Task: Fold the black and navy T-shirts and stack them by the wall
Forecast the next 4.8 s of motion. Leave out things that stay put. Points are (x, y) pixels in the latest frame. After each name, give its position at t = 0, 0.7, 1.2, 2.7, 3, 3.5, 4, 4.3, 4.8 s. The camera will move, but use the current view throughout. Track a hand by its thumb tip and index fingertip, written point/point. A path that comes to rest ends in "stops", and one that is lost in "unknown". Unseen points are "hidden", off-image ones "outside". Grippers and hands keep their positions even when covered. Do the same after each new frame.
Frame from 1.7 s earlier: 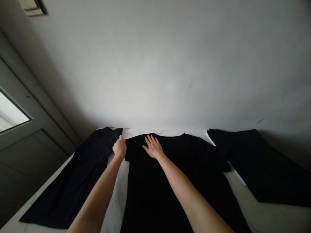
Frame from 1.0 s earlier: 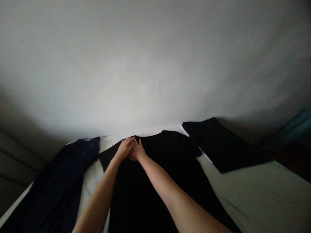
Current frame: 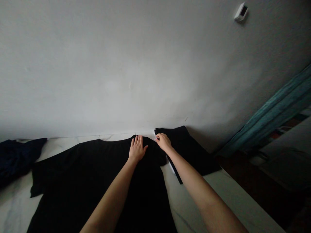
black T-shirt: (114, 184) (114, 183) (113, 184) (110, 190) (110, 191) (121, 191) stops
left hand: (147, 145)/(142, 136) (146, 145)/(144, 138) (141, 143)/(141, 138) (148, 144)/(147, 137) (149, 144)/(149, 137) (153, 147)/(150, 140) (111, 146)/(107, 139) (86, 160)/(84, 151) (72, 168)/(73, 155)
right hand: (156, 139)/(155, 137) (147, 135)/(147, 134) (146, 144)/(147, 137) (168, 144)/(167, 144) (165, 146)/(170, 148) (168, 149)/(168, 151) (133, 156)/(136, 148) (97, 154)/(97, 147) (84, 153)/(86, 146)

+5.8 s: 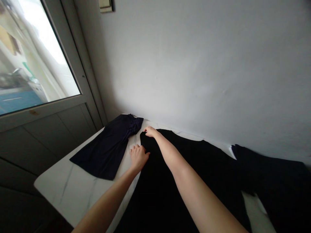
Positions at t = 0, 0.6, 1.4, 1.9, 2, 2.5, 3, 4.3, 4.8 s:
black T-shirt: (182, 181) (190, 189) (186, 183) (187, 183) (187, 184) (187, 184) (186, 184) (191, 184) (190, 185)
left hand: (148, 151)/(144, 152) (163, 167)/(168, 162) (166, 132)/(169, 132) (169, 130)/(171, 130) (170, 130)/(172, 130) (173, 131)/(174, 131) (171, 131)/(172, 132) (172, 140)/(173, 132) (170, 137)/(173, 133)
right hand: (142, 132)/(142, 131) (182, 137)/(180, 135) (189, 148)/(185, 145) (188, 149)/(183, 147) (188, 149)/(182, 147) (189, 148)/(183, 145) (189, 147)/(182, 146) (201, 146)/(195, 147) (166, 142)/(172, 136)

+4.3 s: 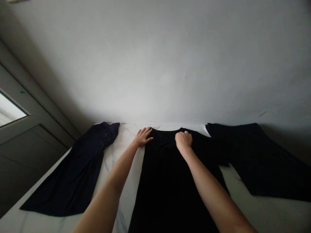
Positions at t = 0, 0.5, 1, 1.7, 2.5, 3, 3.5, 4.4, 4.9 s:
black T-shirt: (179, 176) (178, 177) (182, 181) (186, 193) (187, 198) (185, 198) (185, 194) (180, 183) (180, 183)
left hand: (153, 138)/(152, 129) (150, 136)/(153, 130) (147, 149)/(153, 142) (137, 223)/(142, 209) outside outside outside/(146, 228) outside/(156, 207) (146, 222)/(150, 199)
right hand: (179, 136)/(175, 138) (146, 142)/(151, 133) (145, 163)/(148, 151) (148, 216)/(140, 208) outside outside outside (145, 177)/(148, 161) (142, 140)/(145, 133)

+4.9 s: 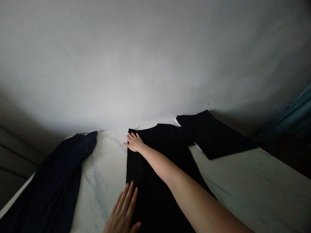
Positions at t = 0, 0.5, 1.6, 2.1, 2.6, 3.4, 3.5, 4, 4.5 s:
black T-shirt: (161, 170) (161, 170) (159, 163) (160, 164) (158, 164) (155, 162) (154, 161) stops
left hand: (137, 217)/(137, 193) (146, 176)/(154, 165) (174, 121)/(176, 125) (161, 126)/(161, 125) (155, 130)/(154, 130) (163, 124)/(161, 123) (164, 123)/(161, 123) (161, 121)/(160, 121) (163, 123)/(162, 122)
right hand: (123, 144)/(126, 136) (150, 130)/(150, 127) (174, 129)/(171, 127) (181, 150)/(182, 146) (173, 153)/(171, 152) (170, 143)/(166, 141) (169, 145)/(165, 140) (166, 147)/(166, 139) (166, 146)/(166, 138)

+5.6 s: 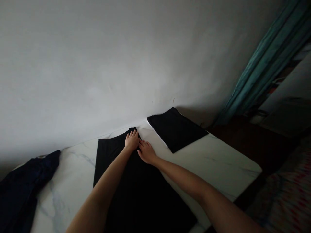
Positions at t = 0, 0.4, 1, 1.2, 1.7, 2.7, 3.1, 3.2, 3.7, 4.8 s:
black T-shirt: (128, 173) (127, 181) (125, 187) (124, 190) (122, 190) (127, 183) (128, 180) (128, 180) (128, 179) (125, 191)
left hand: (139, 138)/(140, 134) (138, 156)/(147, 153) (139, 157)/(144, 157) (139, 154)/(143, 155) (136, 155)/(138, 157) (125, 144)/(119, 142) (120, 138)/(117, 136) (119, 140)/(118, 137) (139, 140)/(141, 135) (139, 144)/(138, 136)
right hand: (138, 151)/(137, 143) (149, 166)/(145, 165) (183, 206)/(182, 202) (186, 217)/(184, 217) outside (140, 159)/(137, 152) (140, 159)/(137, 152) (140, 159)/(137, 152) (139, 160)/(138, 151) outside

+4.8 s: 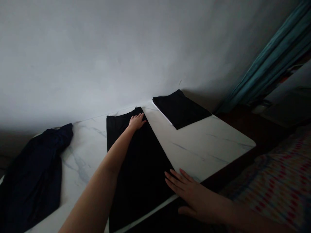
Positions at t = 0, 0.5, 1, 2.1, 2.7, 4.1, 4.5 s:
black T-shirt: (135, 154) (135, 150) stops
left hand: (144, 121)/(144, 115) (124, 133)/(125, 130) (126, 135)/(127, 134) (126, 132)/(127, 130) (122, 130)/(124, 129) (123, 120)/(122, 119) (123, 118)/(126, 117)
right hand: (178, 209)/(163, 182) (134, 130)/(131, 127) (134, 125)/(133, 125) (129, 126)/(128, 124) (127, 125)/(126, 125) (132, 138)/(131, 129) (133, 134)/(131, 127)

